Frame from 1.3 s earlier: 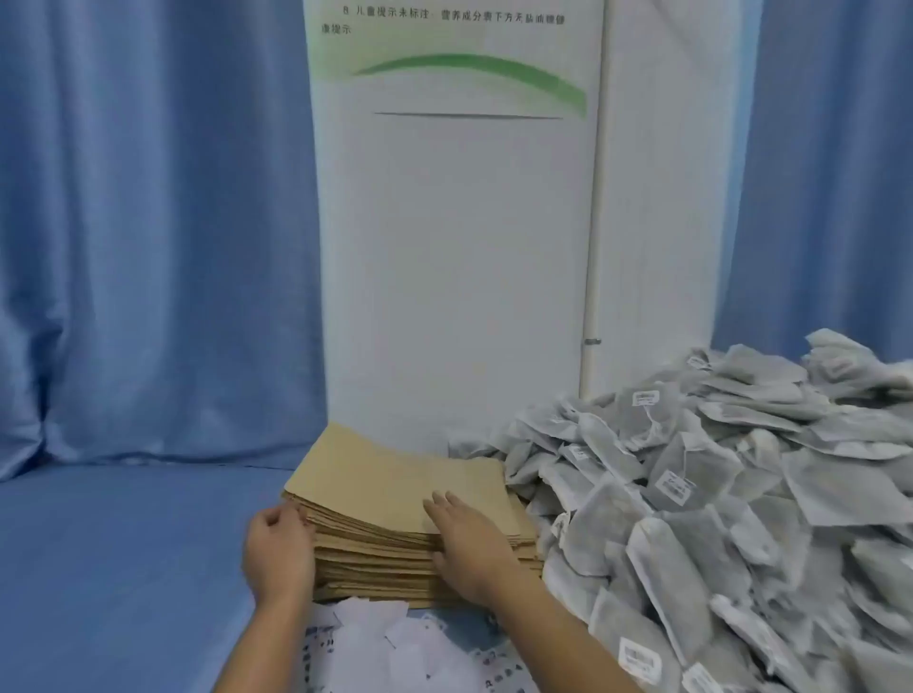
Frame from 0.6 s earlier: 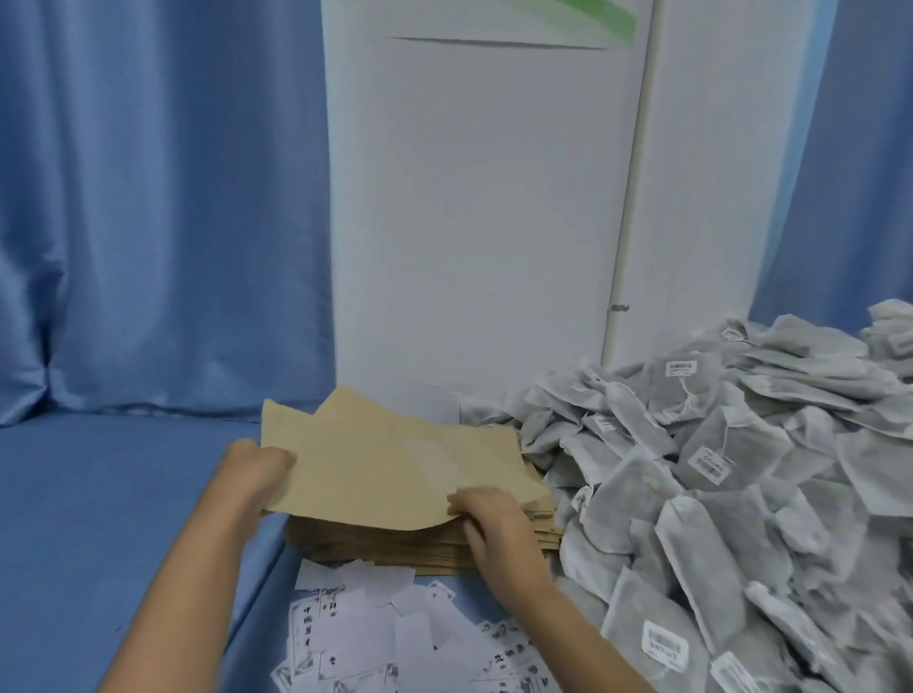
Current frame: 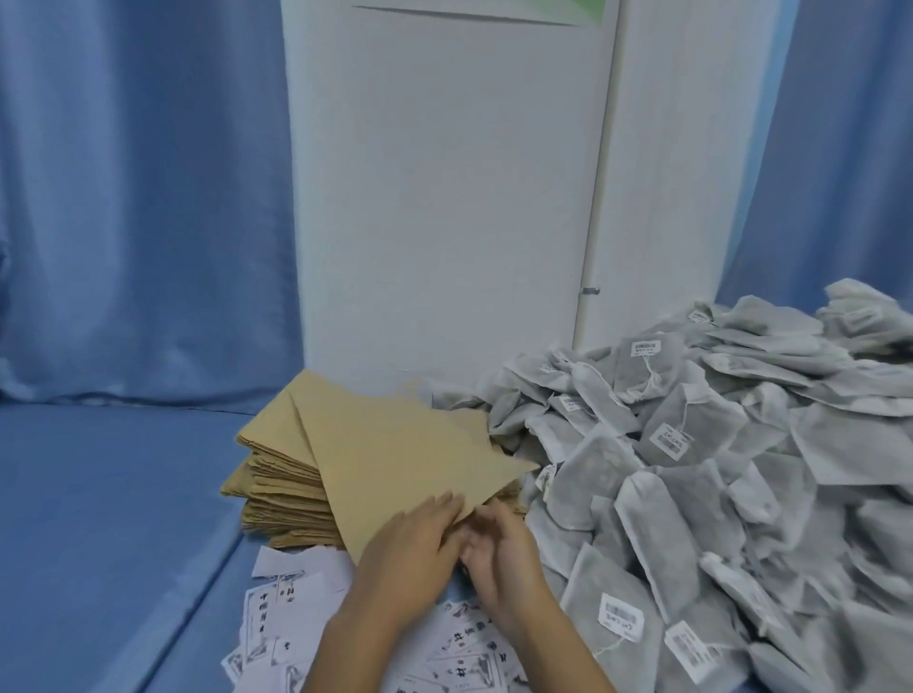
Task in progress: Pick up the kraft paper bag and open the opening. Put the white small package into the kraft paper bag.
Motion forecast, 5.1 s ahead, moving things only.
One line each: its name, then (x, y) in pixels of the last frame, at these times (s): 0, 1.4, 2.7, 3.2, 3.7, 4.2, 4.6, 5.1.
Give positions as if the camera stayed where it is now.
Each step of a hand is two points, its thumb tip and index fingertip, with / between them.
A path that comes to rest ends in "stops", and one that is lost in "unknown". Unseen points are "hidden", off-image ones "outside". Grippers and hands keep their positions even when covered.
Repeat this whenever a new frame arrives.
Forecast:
kraft paper bag: (399, 457) (401, 470) (426, 460) (407, 484) (422, 485) (440, 491) (458, 489) (465, 489)
small white sachet: (658, 540) (658, 540) (658, 540) (658, 540) (658, 540) (658, 540) (645, 517) (631, 507)
left hand: (457, 512)/(465, 473) (437, 606)/(444, 511) (391, 550)/(399, 506) (369, 531)/(306, 458) (419, 514)/(392, 474) (397, 505)/(401, 471) (401, 507)/(398, 467) (403, 505)/(406, 467)
right hand: (465, 511)/(462, 509) (456, 548)/(471, 556) (504, 525)/(455, 464) (494, 515)/(492, 462) (496, 502)/(494, 462) (609, 476)/(585, 461) (636, 534)/(677, 509) (628, 518)/(646, 508)

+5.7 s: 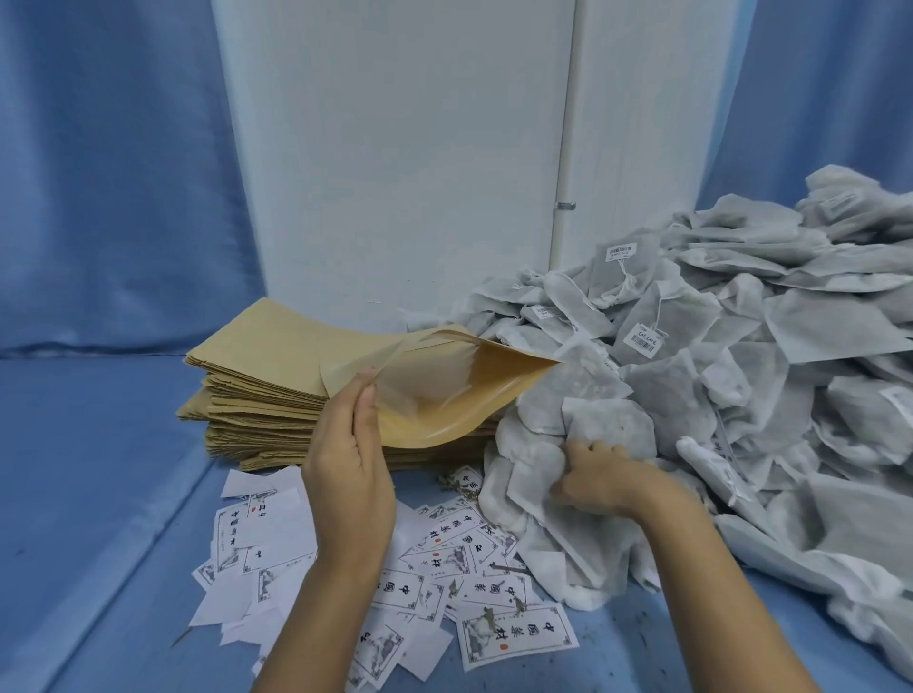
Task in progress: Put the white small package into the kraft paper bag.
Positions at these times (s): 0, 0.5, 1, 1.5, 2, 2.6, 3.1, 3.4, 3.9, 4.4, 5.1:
kraft paper bag: (432, 383) (420, 380) (406, 375) (422, 378) (418, 381) (428, 386) (427, 387) (425, 390) (425, 389) (424, 389) (416, 386)
white sachet with barcode tag: (573, 526) (521, 422) (466, 403) (442, 398) (434, 389) (424, 378) (425, 382) (422, 383) (423, 382) (422, 381) hidden
small white sachet: (502, 493) (502, 493) (502, 493) (502, 493) (502, 493) (503, 498) (487, 488) (488, 491) (488, 473) (493, 465) (479, 400)
left hand: (364, 395)/(375, 372) (404, 409)/(405, 375) (413, 403)/(416, 373) (412, 402)/(416, 378) (408, 399)/(412, 373) (384, 392)/(390, 371) (375, 387)/(389, 370) (376, 389)/(391, 373) (375, 389)/(391, 375) (376, 388)/(392, 376) (398, 399)/(409, 379)
right hand: (552, 482)/(562, 440) (537, 456)/(533, 379) (512, 395)/(474, 375) (480, 398)/(472, 396) (457, 388)/(440, 392) (510, 485)/(498, 483) (501, 468)/(482, 454) (518, 456)/(505, 447) (479, 515)/(492, 438) (504, 468)/(487, 451) (506, 427)/(486, 384)

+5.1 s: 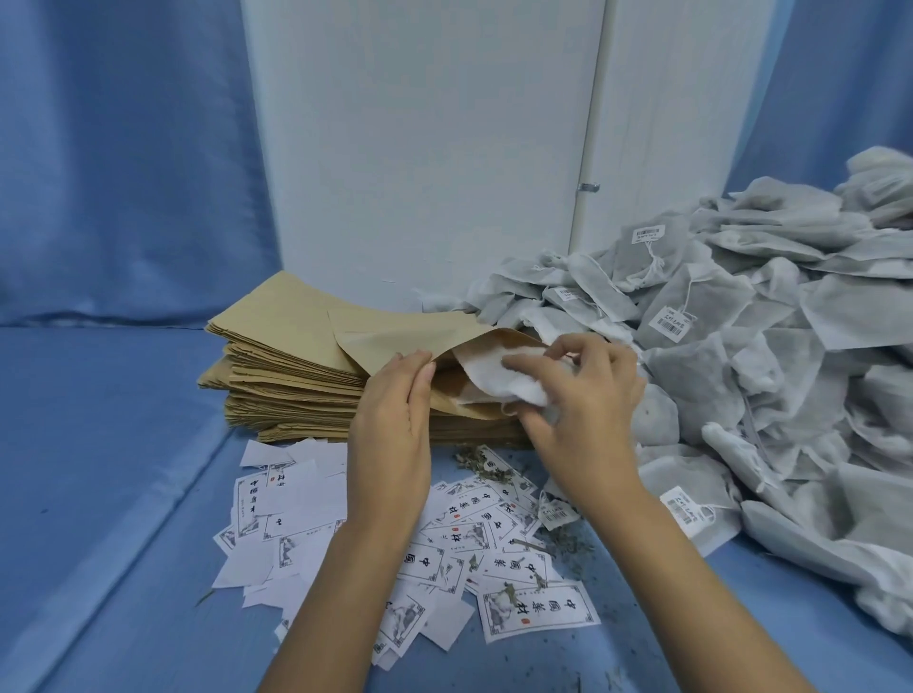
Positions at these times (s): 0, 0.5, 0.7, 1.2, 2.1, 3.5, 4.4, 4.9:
small white sachet: (506, 374) (477, 372) (463, 370) (465, 367) (468, 359) hidden (456, 364) (447, 360)
small white sachet: (653, 417) (653, 417) (653, 417) (653, 417) (620, 416) (466, 359) hidden hidden
rounded white sachet: hidden hidden hidden hidden hidden (500, 488) (500, 488) (516, 460)
left hand: (426, 369)/(435, 351) (430, 370)/(436, 350) (431, 374)/(436, 355) (441, 371)/(444, 349) (416, 359)/(424, 343) (428, 369)/(437, 353) (417, 368)/(412, 359) (386, 364)/(388, 350)
right hand: (531, 404)/(513, 360) (504, 383)/(495, 367) (494, 371)/(481, 381) (466, 364)/(459, 363) (558, 422)/(579, 394) (497, 346)/(492, 354) (512, 411)/(494, 427) (507, 462)/(496, 420)

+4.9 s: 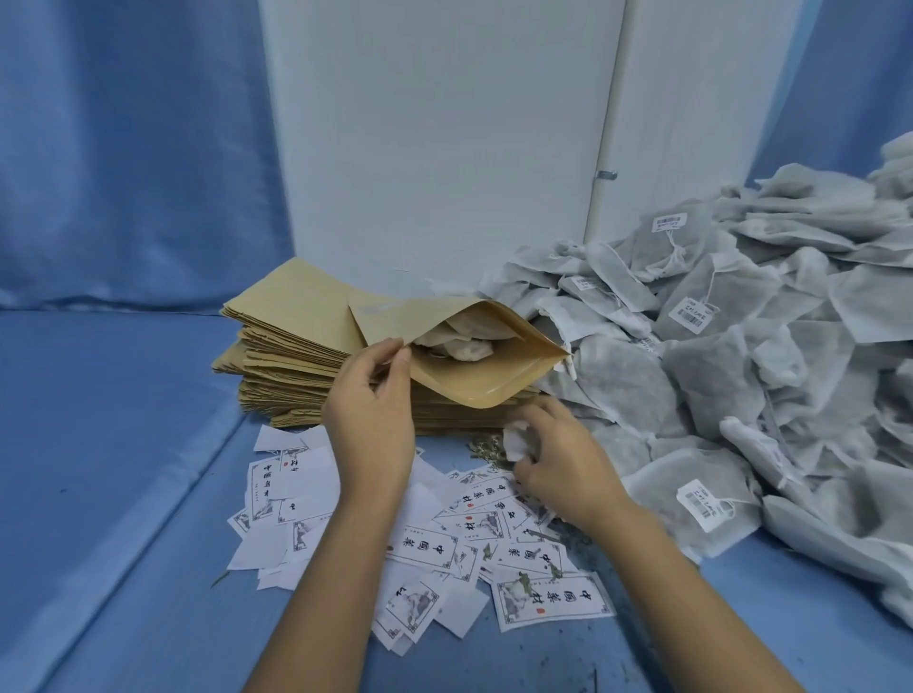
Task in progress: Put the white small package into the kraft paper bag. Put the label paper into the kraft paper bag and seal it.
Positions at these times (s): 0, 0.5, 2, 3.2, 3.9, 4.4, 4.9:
rounded white sachet: (531, 450) (591, 426) (562, 459) stops
printed white paper label: hidden hidden (507, 364) (457, 364) hidden hidden hidden
left hand: (401, 350)/(403, 336) (400, 348)/(403, 335) (404, 352)/(411, 344) (419, 352)/(430, 352) (436, 377)/(436, 408) (439, 380)/(429, 407) (440, 380)/(422, 401)
right hand: (521, 452)/(510, 410) (537, 426)/(530, 429) (526, 366)/(511, 351) (426, 371)/(402, 444) (448, 386)/(453, 400) (452, 379)/(455, 398) (473, 379)/(479, 399)

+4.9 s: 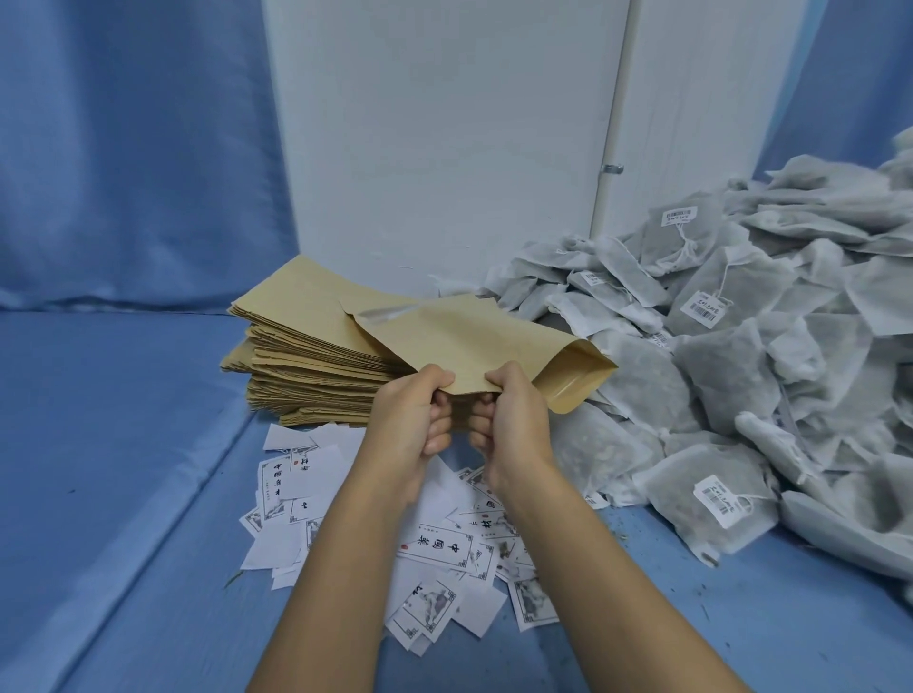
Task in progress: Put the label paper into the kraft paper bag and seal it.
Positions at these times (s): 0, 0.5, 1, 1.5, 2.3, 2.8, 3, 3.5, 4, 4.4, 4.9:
kraft paper bag: (474, 346) (469, 347) (457, 348) (449, 352) (428, 350) (413, 350) (403, 349) (387, 349) (373, 348) (366, 344) (384, 349)
left hand: (453, 376)/(436, 397) (420, 369)/(408, 390) (428, 374)/(438, 394) (451, 382)/(457, 399) (450, 378)/(453, 397) (444, 380)/(443, 400) (441, 374)/(434, 387) (452, 384)/(445, 398) (448, 392)/(454, 412) (414, 379)/(414, 399) (407, 376)/(418, 403)
right hand: (486, 375)/(493, 395) (483, 380)/(488, 396) (466, 385)/(471, 403) (469, 382)/(472, 409) (471, 382)/(481, 406) (465, 388)/(474, 407) (480, 384)/(494, 400) (469, 395)/(486, 407) (453, 397)/(466, 412) (459, 387)/(465, 403) (472, 384)/(475, 399)

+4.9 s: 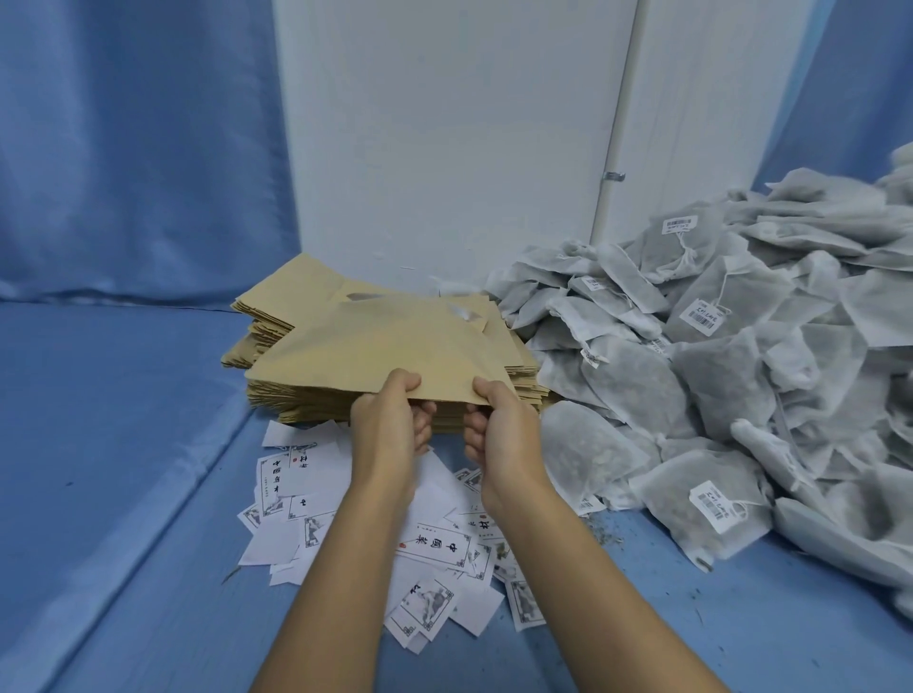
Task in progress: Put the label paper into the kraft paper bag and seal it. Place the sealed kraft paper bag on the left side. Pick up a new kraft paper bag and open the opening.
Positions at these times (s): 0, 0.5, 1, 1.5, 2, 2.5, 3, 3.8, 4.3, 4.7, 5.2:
kraft paper bag: (388, 349) (367, 351) (221, 275) (118, 346) (183, 340) stops
kraft paper bag: (294, 291) (294, 291) (294, 291) (294, 291) (294, 291) (303, 285) (356, 298) (382, 290) (407, 324) (425, 326) (446, 333)
left hand: (410, 377)/(420, 403) (250, 379)/(263, 396) (205, 335)/(175, 311) (108, 384)/(95, 362) (178, 364)/(194, 357) (248, 339)/(261, 316) (224, 332)/(281, 325) (444, 395)/(455, 364) (439, 379)/(452, 374) (443, 388)/(457, 374) (421, 375)/(451, 337)
right hand: (474, 386)/(476, 400) (453, 399)/(458, 411) (276, 351)/(280, 310) (156, 386)/(165, 367) (175, 374)/(177, 349) (285, 339)/(312, 306) (432, 372)/(417, 366) (441, 390)/(428, 372) (451, 380)/(444, 371) (460, 391)/(484, 386) (483, 369)/(467, 364)

